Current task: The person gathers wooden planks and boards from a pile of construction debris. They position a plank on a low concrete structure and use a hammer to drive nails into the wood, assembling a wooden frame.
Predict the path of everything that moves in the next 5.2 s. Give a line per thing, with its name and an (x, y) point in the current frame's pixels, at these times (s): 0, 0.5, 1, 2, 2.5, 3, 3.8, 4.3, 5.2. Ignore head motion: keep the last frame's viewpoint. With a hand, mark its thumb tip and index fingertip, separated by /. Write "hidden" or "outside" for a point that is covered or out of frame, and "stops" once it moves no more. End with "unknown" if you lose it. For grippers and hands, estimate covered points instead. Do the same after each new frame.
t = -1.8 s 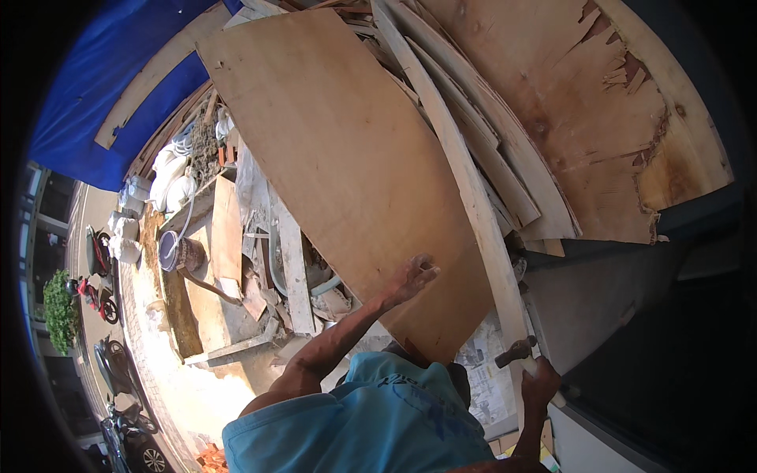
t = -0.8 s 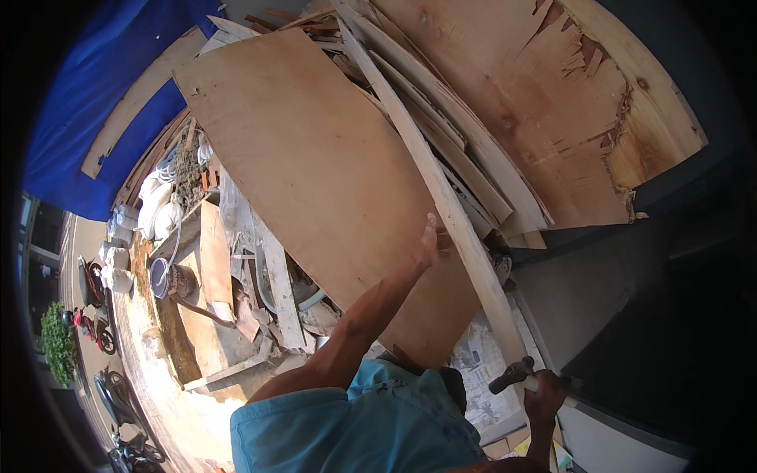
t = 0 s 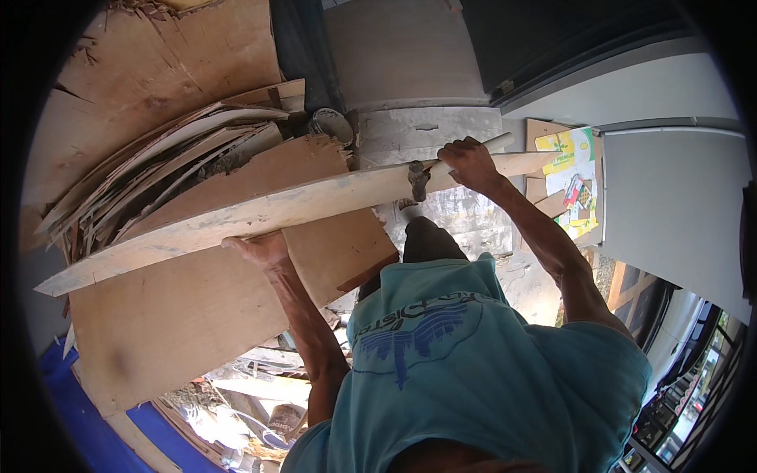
hammer with white handle: (450, 163) (464, 132) (338, 153) (327, 155) (339, 161) (247, 210) (179, 279) (207, 200) (253, 201)
long cement-stained plywood plank: (310, 203) (232, 227) (226, 244) (212, 230) (195, 269) (174, 313) (172, 317) (188, 313) (165, 337)
left hand: (224, 246)/(230, 209) (281, 229)/(279, 225) (343, 221)/(335, 213) (213, 348)/(219, 305) (146, 328)/(145, 309) (151, 331)/(148, 307) (167, 327)/(166, 309) (177, 331)/(179, 312) (204, 351)/(200, 328)
right hand: (453, 170)/(447, 159) (465, 146)/(458, 129) (331, 169)/(319, 155) (319, 169)/(326, 162) (332, 175)/(333, 169) (244, 238)/(227, 219) (181, 289)/(174, 282) (204, 220)/(204, 213) (250, 221)/(236, 214)

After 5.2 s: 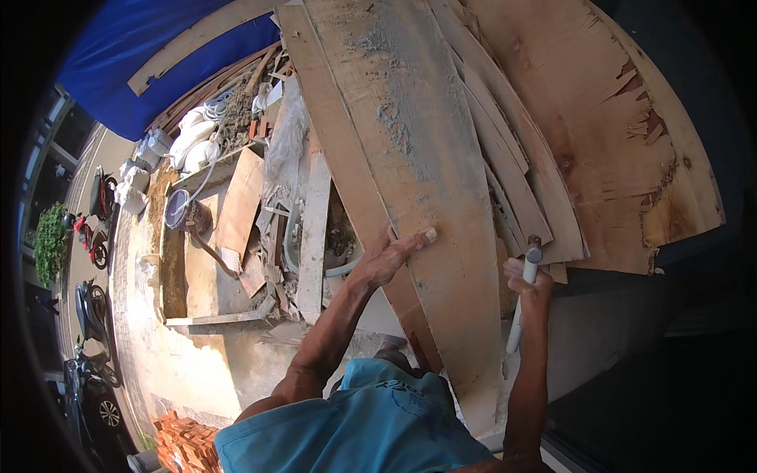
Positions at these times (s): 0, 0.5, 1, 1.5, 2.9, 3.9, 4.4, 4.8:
hammer with white handle: (528, 281) (506, 300) (499, 313) (498, 316) (506, 321) (525, 128) (512, 115) (507, 90)
long cement-stained plywood plank: (432, 177) (432, 169) (422, 186) (419, 192) (478, 195) (473, 175) (471, 170) (465, 166)
left hand: (433, 233)/(425, 216) (377, 191)/(377, 182) (368, 56)/(363, 47) (366, 54)/(360, 49) (470, 190)/(475, 170) (465, 184)/(466, 178) stops
right hand: (514, 279)/(513, 262) (496, 292)/(502, 281) (486, 307)/(493, 302) (485, 311)/(492, 304) (490, 324)/(492, 318) (516, 177)/(519, 167) (515, 160)/(510, 160) (523, 135)/(530, 131)

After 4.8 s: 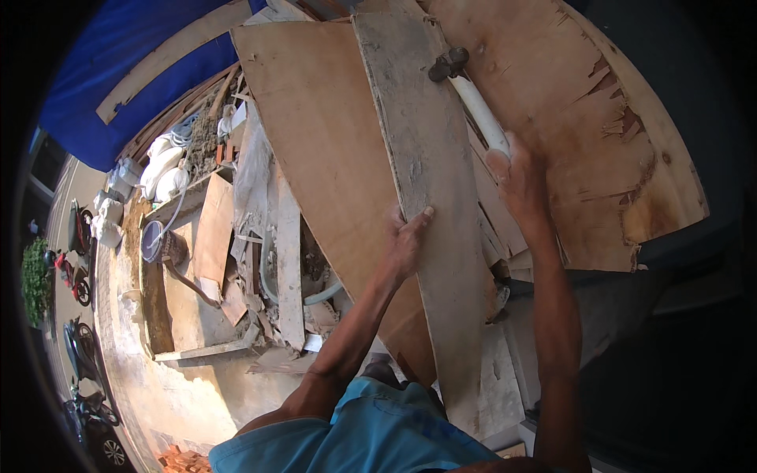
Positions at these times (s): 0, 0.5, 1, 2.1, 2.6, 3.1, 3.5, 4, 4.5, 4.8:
hammer with white handle: (475, 106) (478, 115) (599, 138) (518, 243) (495, 223) (480, 229) (468, 234) (460, 246) (465, 247) (471, 249)
long cement-stained plywood plank: (435, 189) (452, 208) (445, 218) (457, 224) (508, 212) (508, 211) (492, 209) (481, 211) (492, 214) (515, 230)
small rusty nail: hidden hidden hidden hidden (462, 84) (464, 81) (453, 97) (426, 92) hidden hidden
left hand: (433, 212)/(435, 205) (441, 217)/(443, 211) (440, 230)/(442, 223) (457, 247)/(451, 230) (457, 197)/(455, 160) (453, 88)/(451, 86) (449, 105)/(446, 107) (401, 87)/(403, 90) (281, 69)/(283, 83) (313, 275)/(307, 278)
right hand: (494, 153)/(502, 147) (500, 157)/(505, 157) (543, 174)/(538, 166) (499, 268)/(502, 250) (508, 274)/(494, 283) (501, 281)/(485, 295) (486, 285)/(472, 300) (484, 285)/(469, 304) (494, 282)/(470, 297) (496, 280)/(468, 296)

